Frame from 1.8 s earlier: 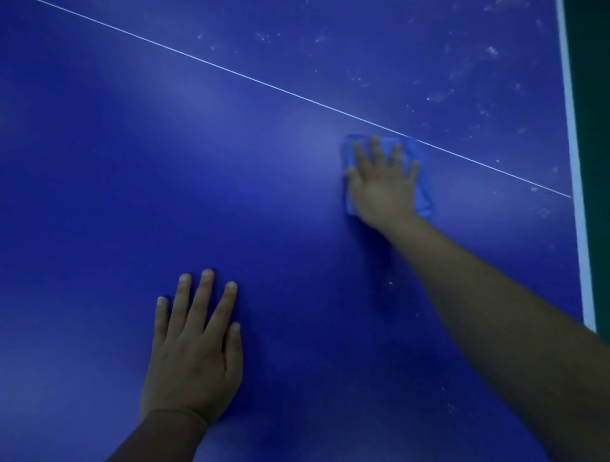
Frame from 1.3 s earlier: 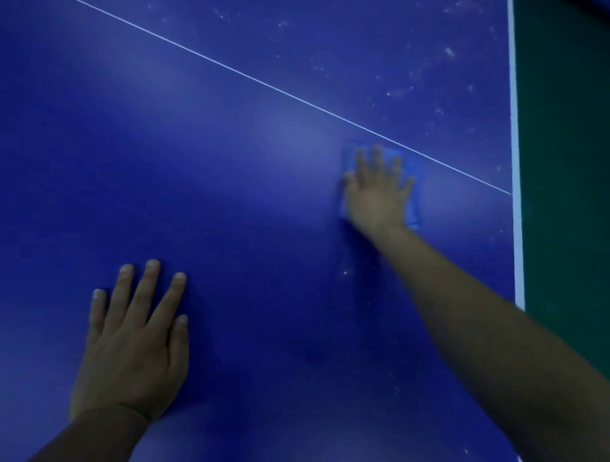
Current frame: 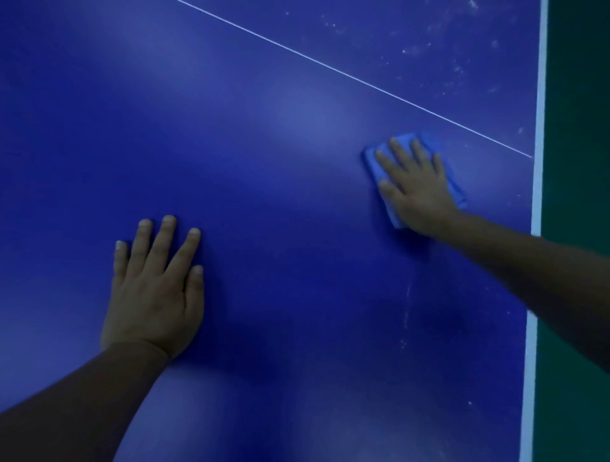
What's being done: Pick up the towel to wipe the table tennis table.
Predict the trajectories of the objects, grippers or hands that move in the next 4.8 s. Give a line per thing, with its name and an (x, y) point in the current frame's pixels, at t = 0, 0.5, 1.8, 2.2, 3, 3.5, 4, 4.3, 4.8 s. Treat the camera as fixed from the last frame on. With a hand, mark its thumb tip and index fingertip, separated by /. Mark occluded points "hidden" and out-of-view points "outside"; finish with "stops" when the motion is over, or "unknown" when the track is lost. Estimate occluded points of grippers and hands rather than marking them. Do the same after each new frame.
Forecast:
folded blue towel: (413, 180) (475, 163) (274, 422) (277, 331) (223, 399) (282, 434) outside (360, 431) outside
left hand: (195, 265)/(187, 230) (195, 264)/(188, 230) outside/(33, 416) outside/(39, 410) outside/(44, 409) outside/(39, 412) outside/(44, 455) outside outside
right hand: (377, 179)/(375, 147) (458, 136)/(473, 122) outside/(214, 449) (226, 336)/(232, 286) (227, 446)/(186, 448) outside/(231, 456) outside (314, 411)/(335, 364) outside

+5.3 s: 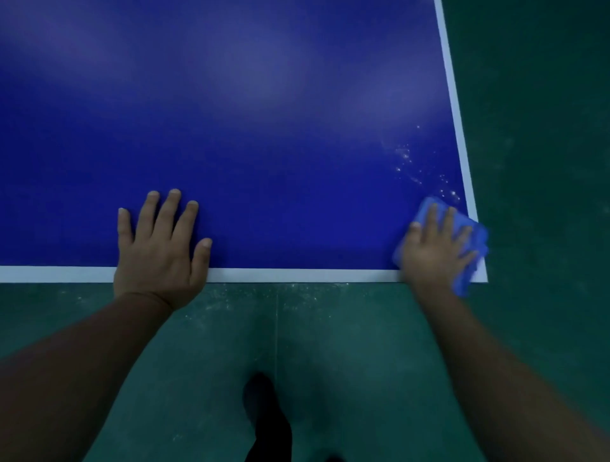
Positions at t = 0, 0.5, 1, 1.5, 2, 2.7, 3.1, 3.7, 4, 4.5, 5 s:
folded blue towel: (442, 246) (417, 253) (415, 263) (509, 217) (512, 235) (465, 243) (381, 207) (375, 242) (444, 241) (449, 139) (456, 152)
left hand: (203, 235)/(184, 204) (212, 240)/(190, 209) (306, 240)/(282, 212) (305, 239)/(282, 214) (306, 239)/(283, 214) (304, 237)/(281, 213) (308, 234)/(285, 209) (255, 252)/(241, 227) (310, 228)/(290, 205) (315, 228)/(298, 205) (314, 230)/(303, 203)
right hand: (416, 223)/(432, 208) (386, 235)/(403, 209) (378, 268)/(378, 238) (523, 206)/(512, 201) (523, 221)/(519, 218) (451, 224)/(451, 214) (358, 195)/(353, 178) (350, 242)/(339, 221) (421, 233)/(413, 216) (443, 132)/(436, 123) (440, 142)/(433, 130)

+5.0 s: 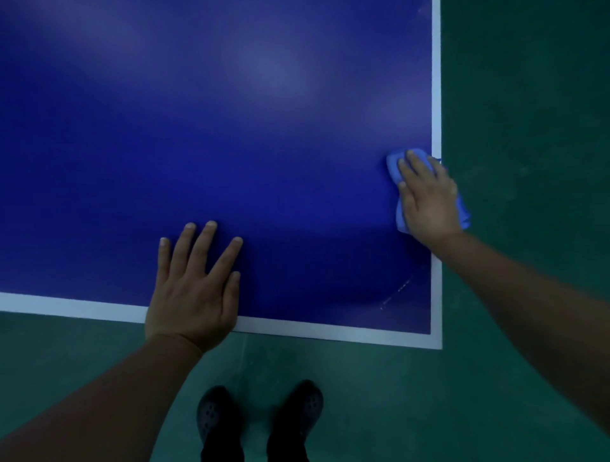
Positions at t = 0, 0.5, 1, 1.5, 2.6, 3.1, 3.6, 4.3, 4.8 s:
folded blue towel: (426, 192) (421, 234) (396, 252) (418, 271) (422, 71) (418, 113) (414, 173) (412, 317) (416, 253)
left hand: (233, 270)/(230, 235) (234, 272)/(230, 238) (232, 272)/(227, 236) (234, 270)/(213, 234) (315, 218)/(281, 200) (316, 216)/(281, 199) (319, 216)/(283, 197) (323, 219)/(286, 197) (326, 219)/(290, 195)
right hand: (408, 179)/(405, 163) (398, 222)/(394, 202) (372, 238)/(369, 213) (393, 266)/(382, 242) (406, 64)/(396, 49) (398, 113)/(383, 89) (389, 177)/(372, 152) (417, 339)/(388, 341) (405, 270)/(377, 262)

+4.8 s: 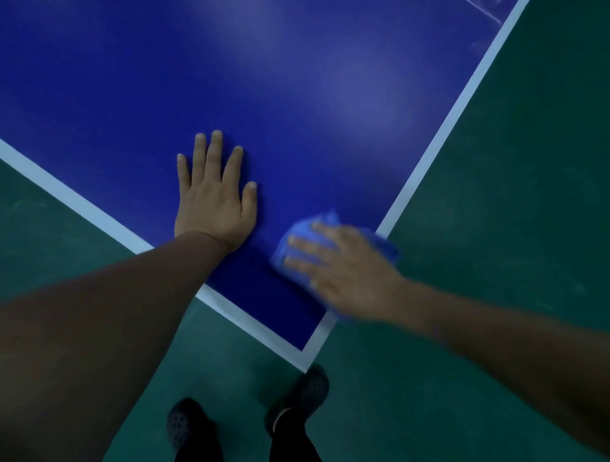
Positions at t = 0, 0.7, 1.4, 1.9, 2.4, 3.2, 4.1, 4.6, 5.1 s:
folded blue towel: (334, 262) (417, 109) (371, 69) (428, 63) (371, 6) outside outside outside outside
left hand: (251, 181)/(234, 148) (255, 182)/(253, 158) (289, 132)/(273, 120) (375, 65)/(351, 53) (373, 64)/(347, 45) (378, 60)/(349, 52) (416, 65)/(380, 70) (411, 68)/(377, 71) (412, 69)/(377, 71)
right hand: (313, 273)/(290, 251) (396, 93)/(403, 72) (349, 66)/(334, 55) (409, 60)/(395, 47) (349, 3)/outside outside outside (441, 8)/outside outside

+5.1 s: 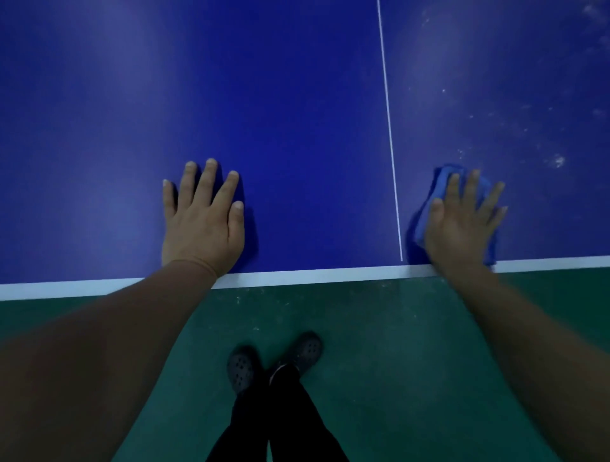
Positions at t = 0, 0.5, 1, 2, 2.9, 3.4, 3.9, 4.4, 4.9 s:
folded blue towel: (459, 215) (434, 218) (464, 188) (422, 158) (513, 59) (504, 74) (522, 148) (546, 219) (559, 173)
left hand: (233, 201)/(226, 172) (238, 202)/(227, 174) (306, 196)/(278, 171) (328, 190)/(299, 166) (326, 191)/(299, 171) (329, 190)/(298, 171) (332, 189)/(301, 167) (333, 190)/(304, 165) (345, 196)/(328, 169)
right hand: (443, 194)/(465, 172) (409, 198)/(427, 172) (437, 179)/(442, 150) (393, 161)/(386, 132) (496, 45)/(505, 26) (481, 68)/(482, 44) (492, 142)/(497, 115) (514, 210)/(521, 182) (535, 160)/(546, 140)

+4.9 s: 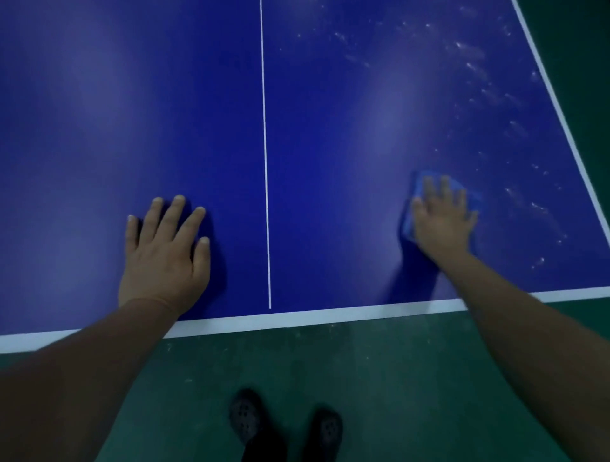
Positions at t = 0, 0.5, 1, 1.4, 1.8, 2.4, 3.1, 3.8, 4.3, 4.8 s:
folded blue towel: (441, 211) (460, 248) (419, 225) (384, 177) (305, 176) (278, 12) (256, 7) outside outside outside
left hand: (199, 238)/(192, 210) (199, 236)/(194, 210) (200, 236)/(194, 211) (199, 234)/(195, 211) (198, 237)/(196, 214) (225, 76)/(207, 58) (222, 85)/(210, 69) (223, 85)/(208, 69) (224, 80)/(207, 68) (225, 77)/(208, 70)
right hand: (417, 199)/(428, 180) (438, 228)/(455, 210) (396, 206)/(416, 188) (351, 173)/(361, 149) (272, 184)/(267, 157) (252, 10)/outside (228, 4)/outside outside outside outside

